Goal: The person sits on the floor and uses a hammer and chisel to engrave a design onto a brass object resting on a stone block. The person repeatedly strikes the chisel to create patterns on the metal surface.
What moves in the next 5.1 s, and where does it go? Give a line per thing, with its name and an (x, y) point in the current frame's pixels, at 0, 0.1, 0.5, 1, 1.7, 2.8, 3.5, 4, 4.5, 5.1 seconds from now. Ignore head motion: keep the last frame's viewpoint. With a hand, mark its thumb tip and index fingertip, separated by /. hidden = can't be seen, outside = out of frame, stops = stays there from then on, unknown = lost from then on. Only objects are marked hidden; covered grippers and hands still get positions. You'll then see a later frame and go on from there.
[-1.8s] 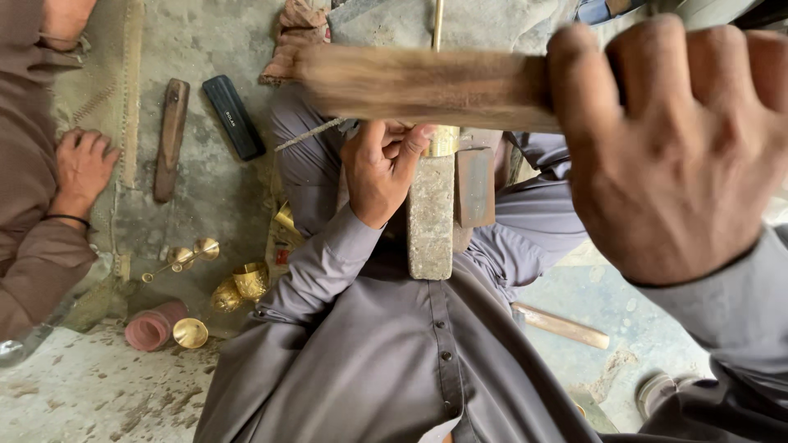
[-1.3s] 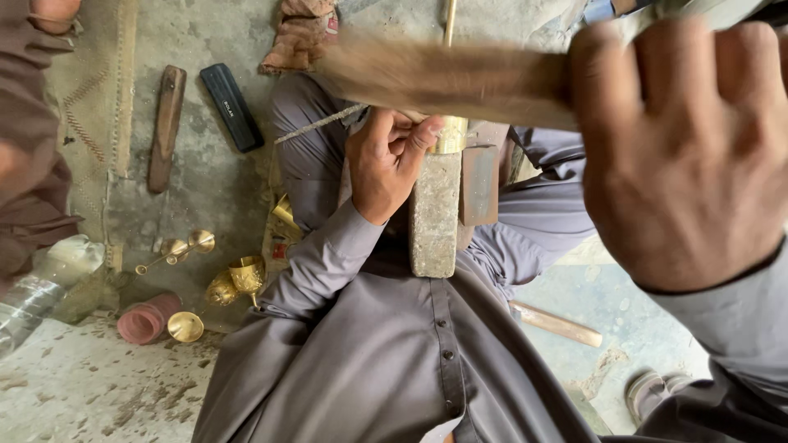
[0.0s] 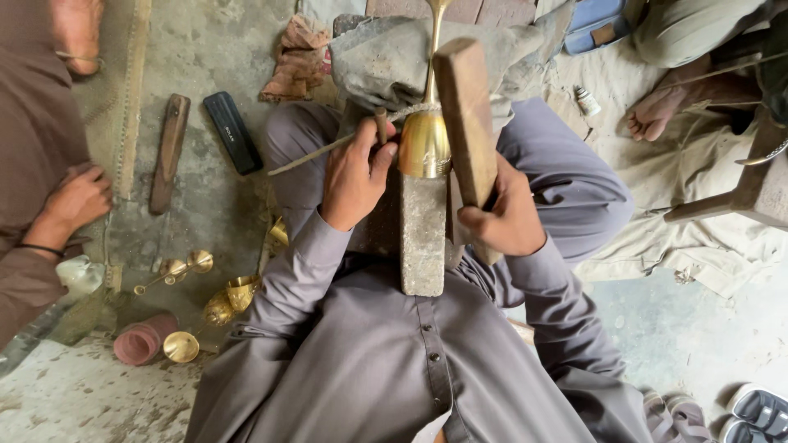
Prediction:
wooden block mallet: (469, 138) (470, 144) (534, 121) (670, 120) (636, 141) (715, 108) (671, 105) (596, 109) (586, 87) (662, 158)
small engraving chisel: (382, 129) (378, 131) (381, 126) (510, 87) (513, 118) (500, 117) (489, 114) (474, 114) (454, 113) (470, 142)
brass goblet with partial engraving: (426, 133) (422, 135) (451, 152) stops
left hand: (394, 145)/(386, 133) (391, 147)/(386, 134) (400, 138)/(391, 121) (500, 122)/(507, 72) (492, 135)/(517, 105) (494, 142)/(508, 103) (485, 145)/(489, 104) (476, 139)/(479, 105) (465, 140)/(458, 106) (467, 156)/(496, 140)
right hand: (469, 214)/(461, 151) (466, 220)/(455, 158) (484, 176)/(507, 141) (602, 204)/(636, 160) (625, 207)/(644, 171) (649, 180)/(687, 141) (666, 171)/(678, 148) (675, 158)/(681, 127) (672, 162)/(679, 128) (658, 197)/(670, 169)

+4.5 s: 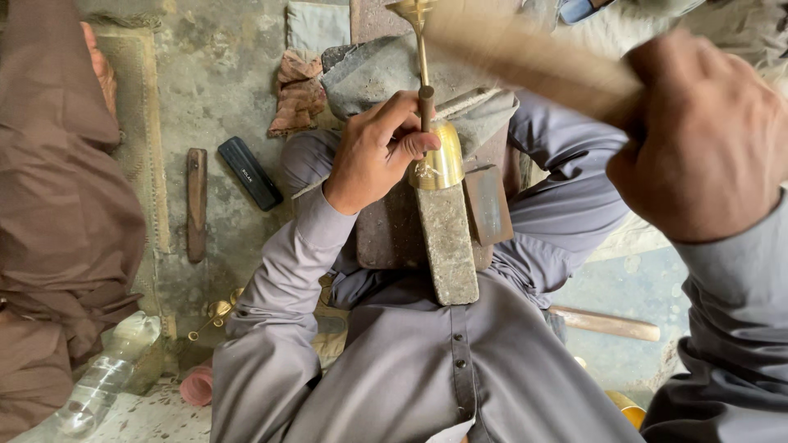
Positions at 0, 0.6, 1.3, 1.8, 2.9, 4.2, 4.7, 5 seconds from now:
wooden block mallet: (548, 64) (645, 118) (583, 135) (615, 120) (498, 86) (441, 61) (416, 28) (413, 49)
small engraving chisel: (426, 117) (450, 141) (436, 143) (436, 144) (408, 134) (386, 126) (372, 119) (372, 120)
left hand: (441, 141)/(430, 109) (451, 154)/(474, 133) (442, 156)/(456, 133) (434, 150)/(446, 131) (413, 137)/(415, 121) (399, 132)/(388, 120) (388, 129)/(381, 120) (389, 133)/(382, 120)
right hand: (654, 120)/(651, 85) (650, 158)/(654, 128) (647, 140)/(639, 113) (642, 123)/(642, 100) (621, 93)/(587, 60) (540, 39)/(500, 15) (498, 34)/(456, 6) (504, 37)/(463, 18)

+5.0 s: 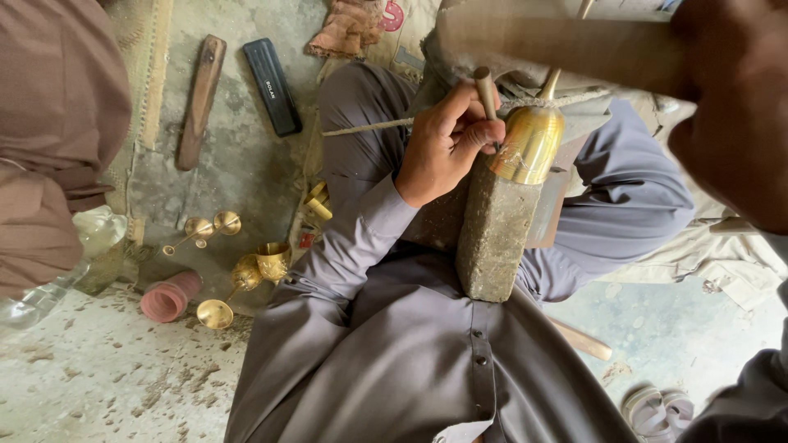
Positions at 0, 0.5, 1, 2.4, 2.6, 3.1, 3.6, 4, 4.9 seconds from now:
wooden block mallet: (585, 49) (566, 34) (642, 14) (781, 105) outside outside (711, 157) (729, 159) (699, 168)
small engraving chisel: (488, 105) (482, 105) (485, 107) (606, 101) (617, 105) (640, 121) (631, 140) (615, 143) (607, 140)
left hand: (504, 127)/(496, 108) (496, 126)/(493, 105) (498, 126)/(495, 109) (618, 131)/(611, 79) (624, 135)/(621, 83) (631, 155)/(656, 100) (614, 162)/(648, 114) (598, 163)/(630, 123) (595, 161)/(618, 114)
right hand: (697, 80)/(675, 42) (686, 62)/(671, 34) (697, 56)/(671, 27) (787, 129)/outside outside (731, 176)/(748, 171) (682, 195)/(702, 188) (680, 217)/(697, 212) (722, 233)/(741, 235)

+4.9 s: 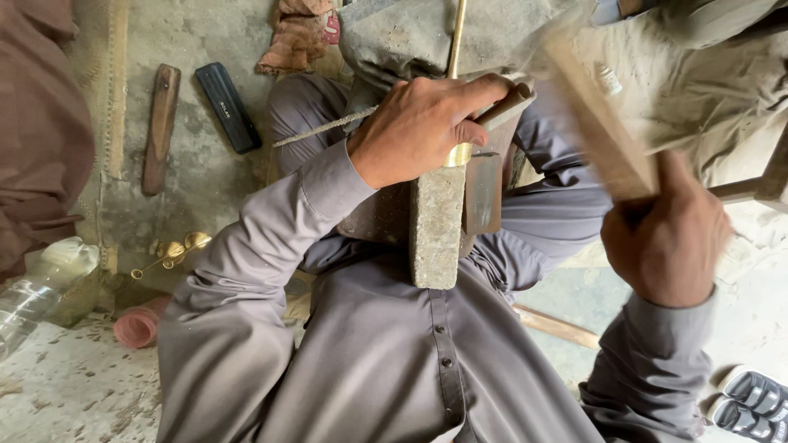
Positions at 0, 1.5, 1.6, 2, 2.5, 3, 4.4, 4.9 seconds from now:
wooden block mallet: (603, 129) (518, 15) outside (473, 29) (475, 38) (517, 72) (610, 67) (683, 95)
small engraving chisel: (500, 111) (413, 75) (408, 77) (394, 102) (400, 108) (421, 120) (499, 85) (513, 91)
left hand: (494, 134)/(504, 85) (432, 96)/(414, 59) (430, 96)/(411, 64) (416, 109)/(396, 103) (419, 118)/(402, 112) (435, 123)/(418, 107) (511, 115)/(498, 68) (518, 126)/(513, 74)
right hand: (635, 190)/(650, 189) (662, 32)/outside (654, 30)/outside (632, 29)/outside (637, 51)/outside (664, 87)/(621, 25) (709, 117)/(701, 87) (704, 127)/(697, 79)

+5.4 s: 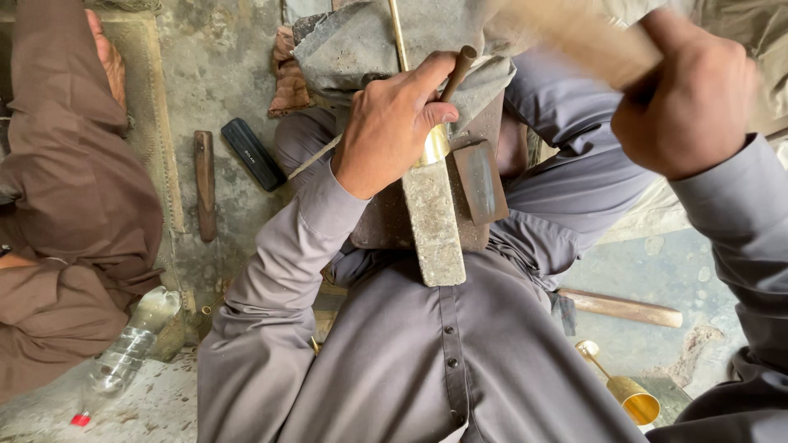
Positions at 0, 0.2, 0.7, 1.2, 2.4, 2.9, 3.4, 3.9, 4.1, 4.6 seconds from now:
wooden block mallet: (585, 43) (592, 56) (652, 76) (613, 90) (632, 97) (604, 95) (645, 55) (515, 67) (530, 35) outside
small engraving chisel: (454, 78) (460, 82) (489, 101) (489, 108) (472, 118) (460, 119) (447, 114) (409, 115) (329, 92) (352, 90)
left hand: (464, 109)/(454, 57) (470, 115)/(459, 61) (480, 132)/(487, 83) (480, 130)/(492, 85) (468, 141)/(477, 99) (452, 146)/(469, 97) (449, 139)/(454, 97) (419, 125)/(409, 103) (352, 106)/(342, 89) (370, 103)/(358, 84)
right hand: (645, 67)/(640, 40) (648, 88)/(645, 71) (632, 135)/(637, 110) (629, 139)/(630, 124) (636, 131)/(640, 123) (641, 134)/(647, 129) (628, 129)/(636, 109) (631, 99)/(619, 79) (582, 77)/(579, 24) (559, 15)/outside

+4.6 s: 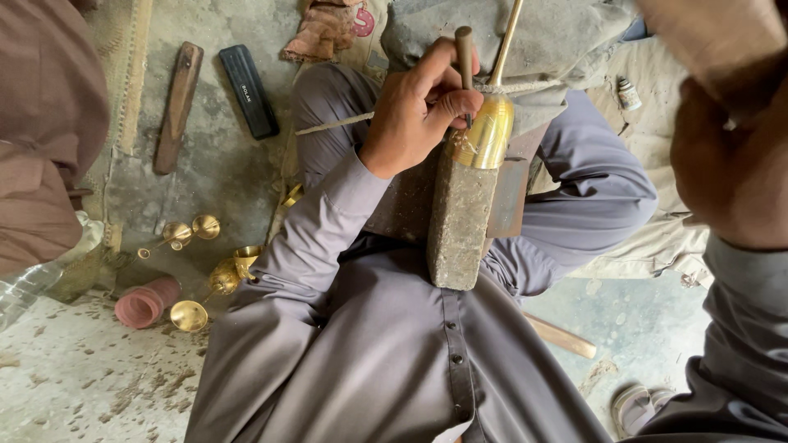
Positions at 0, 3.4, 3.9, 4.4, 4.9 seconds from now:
wooden block mallet: (714, 43) hidden hidden (498, 83) (684, 106)
small engraving chisel: (465, 71) (431, 111) (438, 120) (441, 124) (473, 79)
left hand: (483, 93)/(472, 67) (447, 116)/(436, 110) (452, 129)/(443, 120) (457, 133)/(449, 128) (493, 101)/(479, 70)

